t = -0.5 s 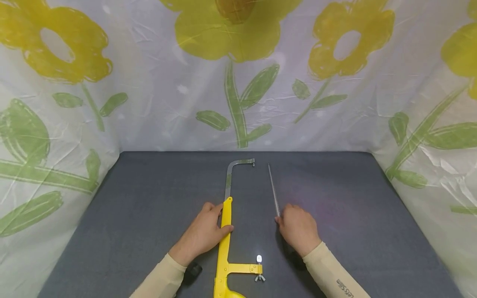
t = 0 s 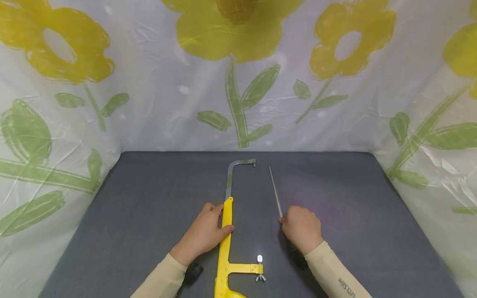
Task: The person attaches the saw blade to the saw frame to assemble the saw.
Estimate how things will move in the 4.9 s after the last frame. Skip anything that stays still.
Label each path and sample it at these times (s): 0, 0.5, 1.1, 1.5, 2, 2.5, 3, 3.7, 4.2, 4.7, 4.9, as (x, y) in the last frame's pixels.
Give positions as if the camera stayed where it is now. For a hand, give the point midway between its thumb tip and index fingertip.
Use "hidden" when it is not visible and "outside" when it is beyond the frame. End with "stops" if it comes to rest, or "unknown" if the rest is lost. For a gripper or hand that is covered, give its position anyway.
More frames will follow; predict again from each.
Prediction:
thin metal saw blade: (279, 209) (279, 210) (278, 209) (275, 210) (266, 208) (261, 209) (260, 209) stops
right hand: (280, 223) (277, 222) (278, 215) (272, 217) (263, 215) (258, 217) (257, 217) stops

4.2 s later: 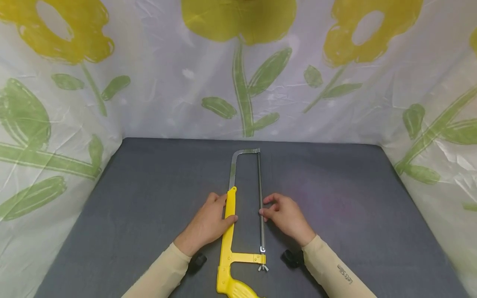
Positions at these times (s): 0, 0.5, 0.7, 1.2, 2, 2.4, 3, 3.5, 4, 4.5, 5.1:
right hand: (257, 208) (257, 208) (258, 207) (257, 208) (262, 262) (262, 269) stops

